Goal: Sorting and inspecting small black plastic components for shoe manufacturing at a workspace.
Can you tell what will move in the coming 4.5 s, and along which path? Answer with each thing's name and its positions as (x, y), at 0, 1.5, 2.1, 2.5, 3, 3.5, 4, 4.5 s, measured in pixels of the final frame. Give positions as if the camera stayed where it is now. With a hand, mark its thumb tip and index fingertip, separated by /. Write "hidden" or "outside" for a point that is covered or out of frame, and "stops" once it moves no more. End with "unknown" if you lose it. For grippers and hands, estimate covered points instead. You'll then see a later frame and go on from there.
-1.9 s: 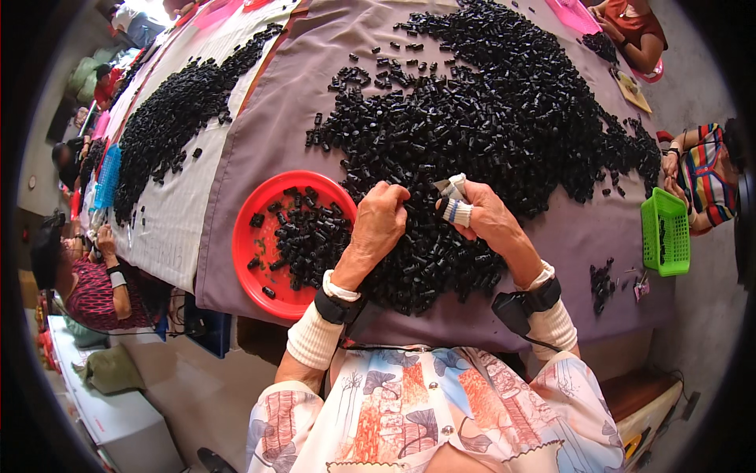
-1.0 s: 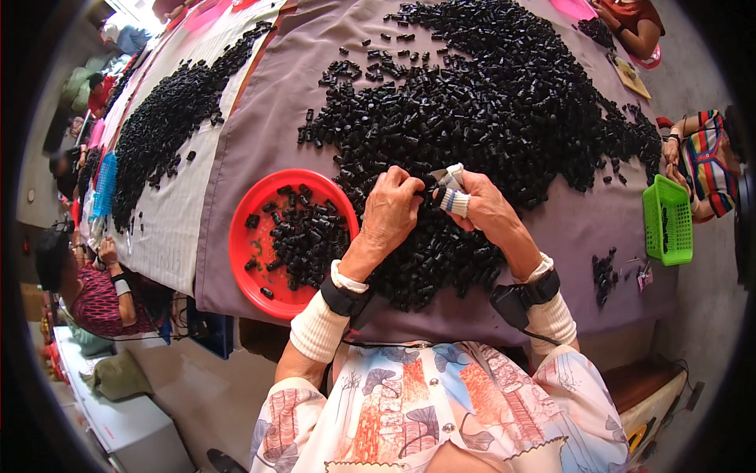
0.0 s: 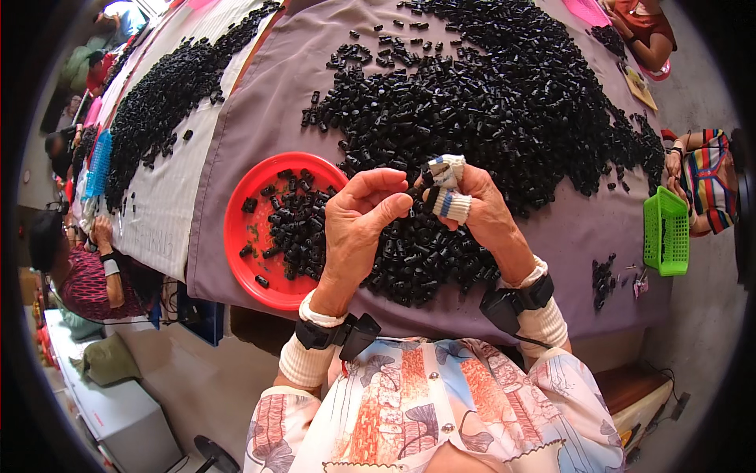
small metal trimming blade: (435, 169) (435, 178) (409, 175) (403, 174) (397, 182) (398, 188) (399, 192) (399, 182)
small black plastic component: (416, 192) (418, 195) (392, 191) (384, 191) (392, 197) (394, 203) (395, 207) (394, 198)
left hand: (406, 197)/(400, 174) (402, 204)/(402, 186) (373, 185)/(382, 168) (362, 185)/(377, 167) (372, 185)/(385, 170) (376, 188)/(389, 176) (381, 189)/(394, 179) (375, 181)/(391, 171)
right hand: (430, 200)/(419, 180) (424, 211)/(417, 194) (399, 213)/(396, 191) (393, 206)/(403, 192) (394, 222)/(410, 199) (401, 224)/(414, 207) (401, 223)/(411, 210) (392, 221)/(405, 210)

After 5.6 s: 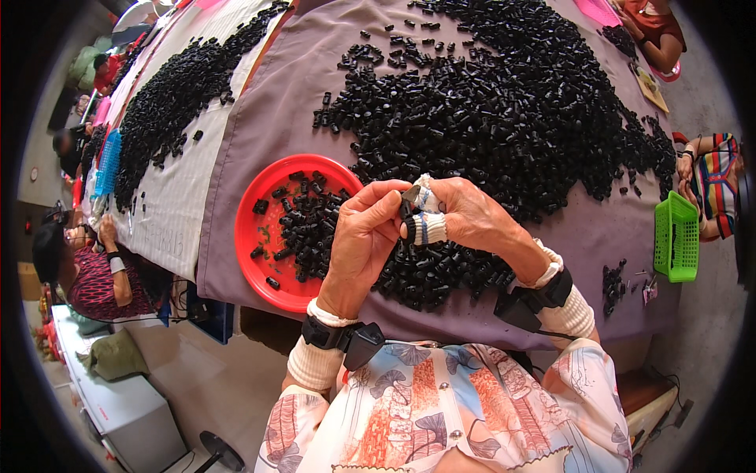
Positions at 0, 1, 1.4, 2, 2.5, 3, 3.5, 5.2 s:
small metal trimming blade: (412, 194) (413, 182) (409, 185) (443, 161) (443, 173) (411, 169) (409, 178) (408, 207)
small black plastic component: hidden hidden hidden hidden (411, 198) (400, 196) (384, 200) (406, 223)
left hand: (389, 191)/(404, 183) (391, 196)/(396, 178) (387, 196)/(392, 185) (404, 219)/(393, 209) (410, 202)/(408, 196) (384, 200)/(394, 187) (365, 196)/(379, 180) (391, 203)/(405, 193)
right hand: (412, 228)/(423, 214) (405, 225)/(412, 212) (404, 225)/(410, 210) (449, 178)/(444, 179) (445, 195)/(444, 197) (411, 199)/(411, 189) (403, 215)/(406, 199) (412, 235)/(425, 219)

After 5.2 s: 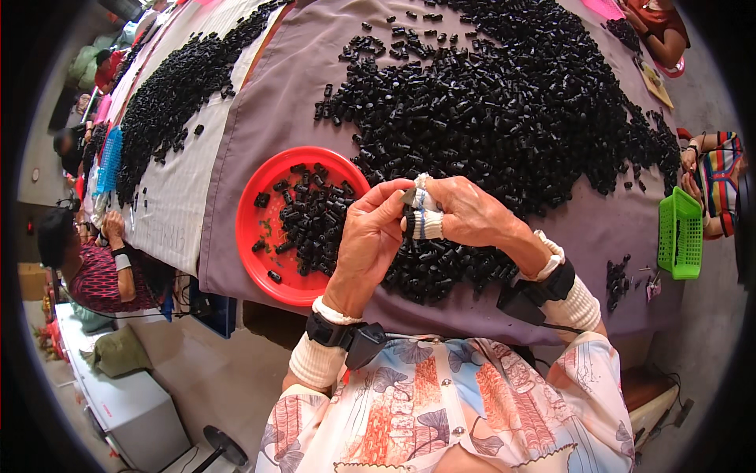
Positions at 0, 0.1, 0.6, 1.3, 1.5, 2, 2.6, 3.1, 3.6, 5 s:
small metal trimming blade: (410, 195) (410, 185) (407, 183) (409, 186) (407, 185) (414, 174) (414, 173) (410, 182) (407, 189) (464, 153)
small black plastic component: (408, 210) (405, 200) (403, 199) (406, 203) (405, 203) (401, 193) (402, 194) (403, 198) (403, 203) hidden
left hand: (393, 191)/(407, 180) (390, 184)/(406, 172) (385, 185)/(401, 173) (392, 186)/(406, 175) (391, 184)/(404, 172) (383, 183)/(398, 170) (385, 180)/(400, 174) (385, 183)/(400, 174) (388, 183)/(402, 175) (442, 199)/(438, 187)
right hand: (414, 223)/(427, 207) (410, 218)/(426, 201) (406, 223)/(425, 202) (410, 219)/(424, 201) (408, 216)/(422, 200) (404, 219)/(417, 206) (407, 215)/(417, 204) (410, 215)/(423, 199) (412, 218)/(424, 199) (467, 175)/(455, 175)

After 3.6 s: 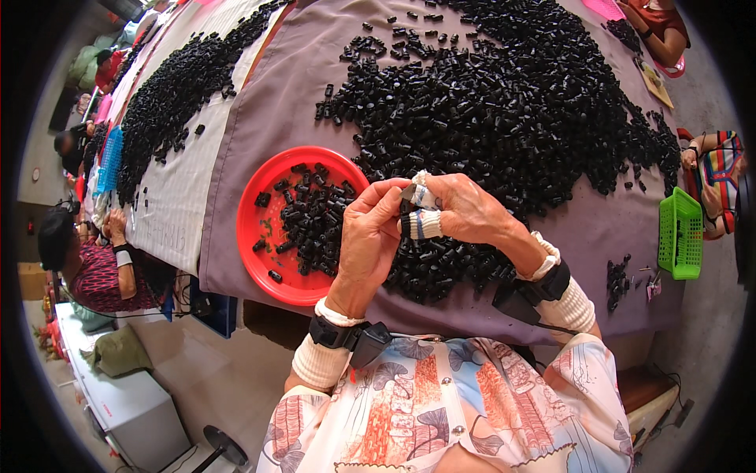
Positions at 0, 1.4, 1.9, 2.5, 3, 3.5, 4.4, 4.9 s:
small metal trimming blade: (409, 193) (465, 157) (443, 155) (427, 155) (414, 160) (408, 166) (407, 174) (409, 177)
small black plastic component: hidden hidden (425, 183) (414, 179) (398, 174) (391, 177) (401, 190) (405, 193)
left hand: (389, 187)/(403, 179) (444, 202)/(439, 191) (427, 192)/(423, 167) (406, 190)/(406, 171) (375, 172)/(381, 154) (370, 171)/(389, 152) (384, 178)/(398, 160) (388, 179)/(405, 165)
right hand: (413, 222)/(426, 203) (468, 179)/(456, 179) (445, 182)/(434, 172) (423, 183)/(416, 171) (407, 190)/(403, 173) (395, 208)/(417, 185) (400, 213)/(424, 192) (410, 210)/(427, 193)

